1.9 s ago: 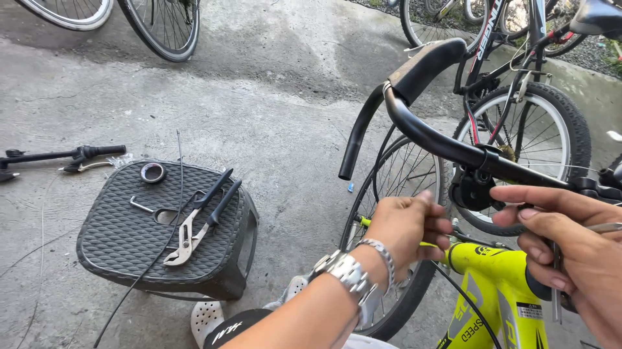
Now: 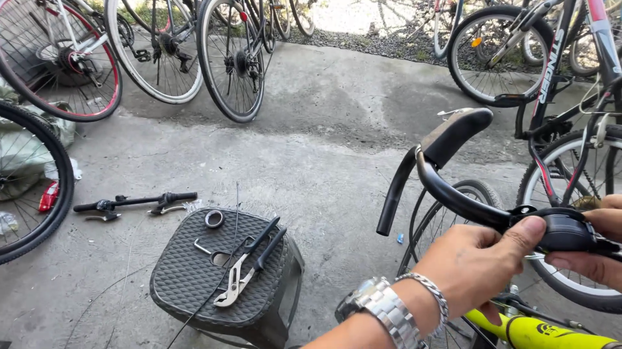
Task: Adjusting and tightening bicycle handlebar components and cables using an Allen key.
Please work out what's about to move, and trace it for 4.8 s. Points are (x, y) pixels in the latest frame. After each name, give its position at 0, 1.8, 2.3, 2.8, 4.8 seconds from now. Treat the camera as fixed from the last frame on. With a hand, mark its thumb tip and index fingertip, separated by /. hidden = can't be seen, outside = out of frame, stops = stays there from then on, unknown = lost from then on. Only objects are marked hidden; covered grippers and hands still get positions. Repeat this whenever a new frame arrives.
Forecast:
silver Allen key: hidden hidden (581, 253) (559, 226) hidden
black gear shifter with cable: (562, 231) (532, 251) (514, 237) (505, 229) (542, 233)
left hand: (540, 220)/(518, 276) (491, 230)/(476, 250) (518, 203)/(512, 225) (516, 199)/(522, 225) (503, 212)/(504, 223)
right hand: (554, 266)/(558, 233) (581, 242)/(557, 226) (531, 225)/(529, 210) (533, 225)/(518, 220) unknown

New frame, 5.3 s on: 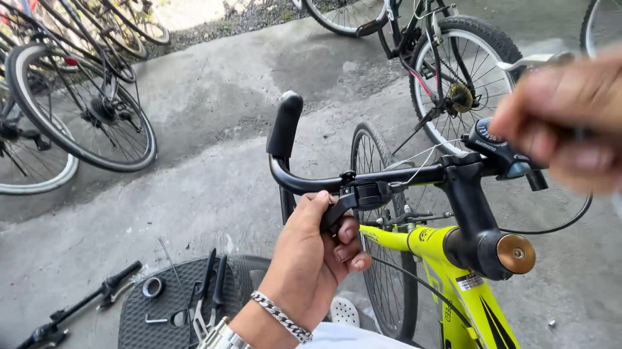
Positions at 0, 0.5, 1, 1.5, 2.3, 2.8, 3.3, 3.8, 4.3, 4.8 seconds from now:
silver Allen key: hidden (419, 283) (403, 287) (403, 283) (409, 279) (402, 279) (395, 279) (397, 275) (399, 278) (395, 274)
black gear shifter with cable: (367, 196) (362, 214) (359, 217) (364, 216) (363, 216) (362, 218) (362, 215) (360, 217) (357, 217) (354, 216)
left hand: (328, 194)/(331, 213) (342, 207)/(344, 217) (342, 208)/(342, 212) (338, 203)/(345, 210) (343, 206)/(345, 205) (340, 201)/(341, 212) (321, 201)/(326, 205) (327, 212)/(330, 207) (332, 210)/(335, 210) (335, 209)/(334, 204)
right hand: (526, 100)/(484, 124) (380, 200)/(379, 231) (361, 211)/(360, 225) (371, 213)/(372, 226) (373, 211)/(376, 225) (368, 214)/(374, 229) (363, 218)/(366, 232) (364, 217)/(362, 229) (363, 220)/(359, 231) (360, 217)/(358, 227)

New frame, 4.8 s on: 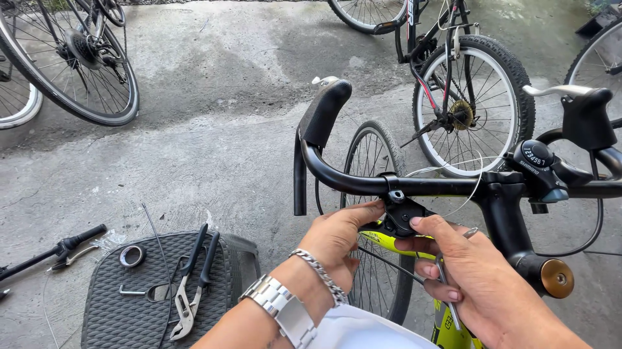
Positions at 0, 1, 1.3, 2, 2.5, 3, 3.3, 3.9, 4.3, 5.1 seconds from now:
silver Allen key: (446, 283) (448, 286) (449, 290) (466, 294) (451, 240) (454, 236) (451, 236) (440, 241) hidden hidden
black gear shifter with cable: (404, 217) (411, 217) (412, 219) (437, 217) (452, 219) (456, 215) (460, 214) (455, 220) (456, 223) (441, 221)
left hand: (385, 207)/(377, 201) (390, 206)/(392, 205) (396, 212)/(399, 205) (410, 196)/(402, 207) (430, 199)/(433, 205) (433, 194)/(420, 203) (434, 194)/(420, 205) (429, 199)/(418, 206) (427, 201)/(427, 203) (424, 195)/(406, 200)
right hand: (415, 220)/(406, 229) (419, 221)/(417, 232) (418, 224)/(413, 233) (432, 227)/(439, 222) (409, 230)/(406, 225) (412, 214)/(414, 219) (410, 215)/(411, 213) (398, 227)/(412, 224) (402, 225)/(405, 195) (402, 220)/(413, 180)

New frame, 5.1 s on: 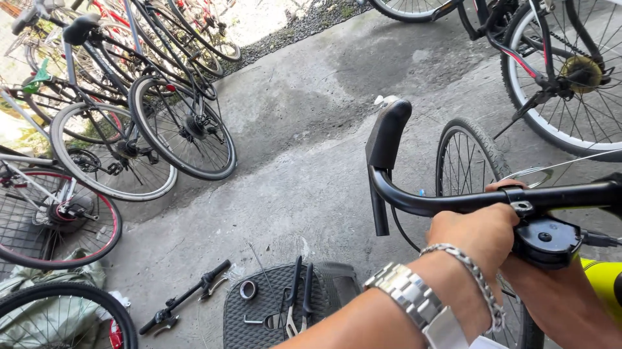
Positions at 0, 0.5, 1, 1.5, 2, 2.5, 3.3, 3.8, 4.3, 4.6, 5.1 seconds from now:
silver Allen key: hidden hidden hidden hidden hidden hidden (501, 268) outside (523, 307) (535, 301) (581, 282)
black gear shifter with cable: (546, 240) (551, 237) (552, 237) (537, 237) (540, 238) (537, 240) (536, 232) (523, 224) (523, 224) (523, 224) (528, 231)
left hand: (511, 214)/(494, 218) (494, 205)/(470, 228) (503, 202)/(477, 226) (493, 214)/(476, 228) (497, 215)/(482, 225) (501, 216)/(487, 222) (505, 215)/(482, 218) (468, 266)/(482, 241) (467, 280)/(480, 231) (478, 264)/(498, 223) (503, 255)/(515, 224)
right hand: (491, 243)/(498, 194) (500, 225)/(499, 182) (537, 290)/(510, 261) (530, 327)/(508, 302) (493, 310)/(475, 293) (459, 298)/(439, 279) (484, 272)/(479, 266) (535, 285)/(525, 282) (469, 289)/(469, 280) (475, 273)/(479, 265) (520, 267)/(522, 255)

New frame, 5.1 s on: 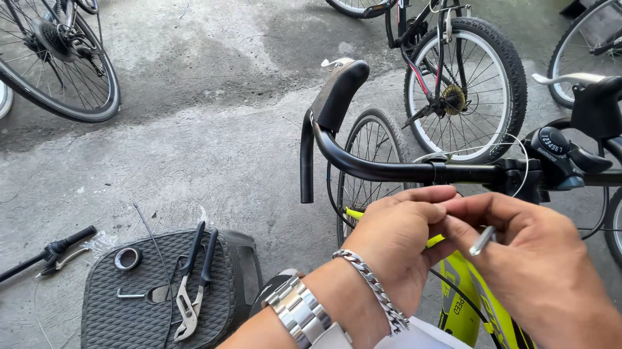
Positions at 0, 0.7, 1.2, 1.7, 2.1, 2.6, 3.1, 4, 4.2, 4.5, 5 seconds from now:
silver Allen key: (483, 240) (509, 191) (494, 161) (476, 137) (473, 134) (480, 139) (478, 143) (474, 161) (473, 162) (466, 164) (471, 149)
black gear shifter with cable: (447, 201) (451, 209) (466, 200) (457, 188) stops
small clamp bolt: hidden (462, 183) (449, 163) (435, 154) (428, 155) (428, 156) (424, 158) hidden hidden hidden hidden
left hand: (435, 216)/(446, 191) (446, 208)/(430, 199) (462, 191)/(433, 194) (472, 192)/(433, 184) (471, 197)/(430, 187) (471, 197)/(431, 185) (469, 198)/(428, 185) (470, 199)/(429, 185) (470, 200)/(431, 186) (469, 200)/(431, 184) (469, 191)/(429, 181)
right hand: (442, 229)/(441, 220) (473, 185)/(463, 176) (456, 164)/(453, 159) (439, 148)/(435, 150) (432, 150)/(427, 152) (438, 152)/(429, 156) (439, 155)/(426, 161) (439, 171)/(434, 163) (439, 171)/(434, 163) (440, 170)/(432, 164) (445, 163)/(427, 160)

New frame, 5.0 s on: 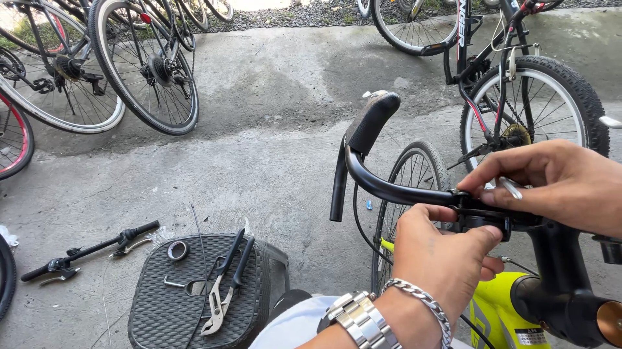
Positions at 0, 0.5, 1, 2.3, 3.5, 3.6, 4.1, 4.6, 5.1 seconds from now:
silver Allen key: (509, 187) (486, 168) (481, 173) (477, 164) (466, 174) (470, 170) (502, 189) (474, 166) (466, 178)
black gear shifter with cable: (484, 224) (480, 228) (479, 237) (477, 236) (483, 236) (481, 237) (476, 238) stops
left hand: (497, 228)/(459, 214) (486, 236)/(457, 221) (476, 234)/(447, 219) (476, 233)/(444, 218) (482, 233)/(447, 218) (474, 223)/(453, 217) (464, 209)/(446, 210) stops
right hand: (479, 198)/(461, 194) (459, 188)/(454, 199) (454, 193)/(465, 208) (448, 193)/(469, 208) (443, 188)/(480, 200) (442, 188)/(479, 207) (475, 191)/(471, 201) (491, 151)/(466, 163) (477, 159)/(460, 177)

